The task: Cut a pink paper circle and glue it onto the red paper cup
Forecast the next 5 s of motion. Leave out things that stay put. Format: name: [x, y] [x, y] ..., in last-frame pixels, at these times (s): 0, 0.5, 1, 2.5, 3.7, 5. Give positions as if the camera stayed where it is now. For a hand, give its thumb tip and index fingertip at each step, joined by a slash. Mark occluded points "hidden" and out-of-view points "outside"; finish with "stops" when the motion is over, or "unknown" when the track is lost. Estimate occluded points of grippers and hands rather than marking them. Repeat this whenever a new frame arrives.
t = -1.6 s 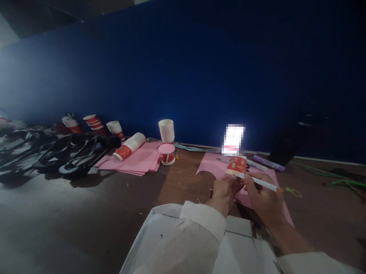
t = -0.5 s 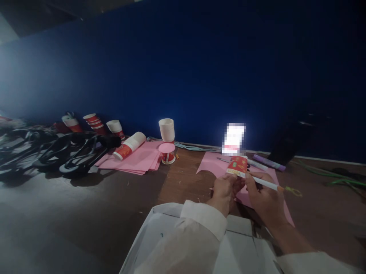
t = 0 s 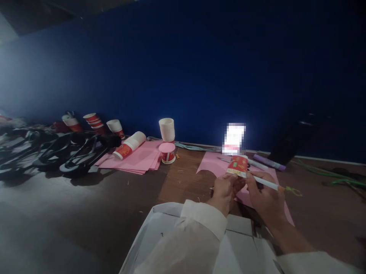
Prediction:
white marker with orange end: [264, 182] [265, 182] [265, 182] [269, 183] [274, 183] [270, 183]
right hand: [248, 173]/[248, 173] [248, 173]/[247, 176] [248, 173]/[248, 176] [251, 174]/[251, 176] [256, 173]/[255, 175] [252, 174]/[251, 177]

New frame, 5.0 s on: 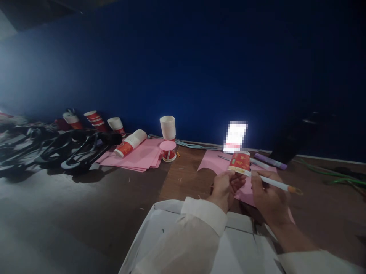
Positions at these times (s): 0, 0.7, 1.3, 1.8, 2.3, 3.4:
right hand: [254, 172]/[253, 175] [256, 172]/[255, 175] [255, 172]/[254, 176] [256, 172]/[255, 176] [256, 172]/[256, 176] [261, 168]/[260, 166]

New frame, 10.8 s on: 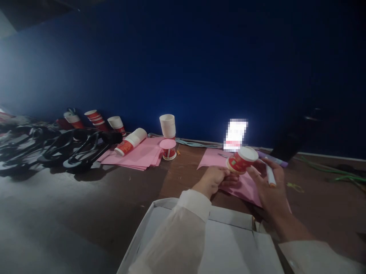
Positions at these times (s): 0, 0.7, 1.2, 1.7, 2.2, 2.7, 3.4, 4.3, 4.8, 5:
red paper cup: [242, 161] [248, 167] [218, 153] [230, 168] [230, 175] [232, 176] stops
white marker with orange end: [270, 174] [266, 175] [268, 175] [266, 176] [264, 176] [263, 177] [262, 176] [259, 176] [258, 176] [269, 177]
left hand: [234, 171]/[235, 171] [240, 179]/[231, 159] [229, 166]/[217, 152] [237, 182]/[227, 164] [240, 185]/[226, 163] [243, 179]/[240, 165] [246, 179]/[237, 163] [238, 171]/[239, 162] stops
right hand: [247, 168]/[262, 159] [243, 168]/[258, 160] [255, 166]/[257, 162] [254, 167]/[254, 165] [252, 168]/[252, 166] [250, 169]/[250, 167] [249, 170]/[250, 168] unknown

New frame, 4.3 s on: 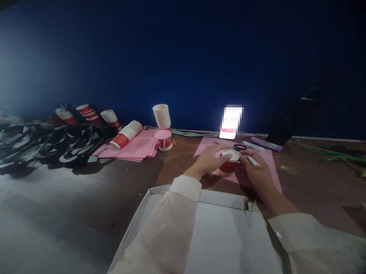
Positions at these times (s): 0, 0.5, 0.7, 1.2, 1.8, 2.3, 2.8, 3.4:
white marker with orange end: [253, 160] [252, 160] [262, 160] [273, 174] [231, 177] [229, 177] [232, 177] hidden

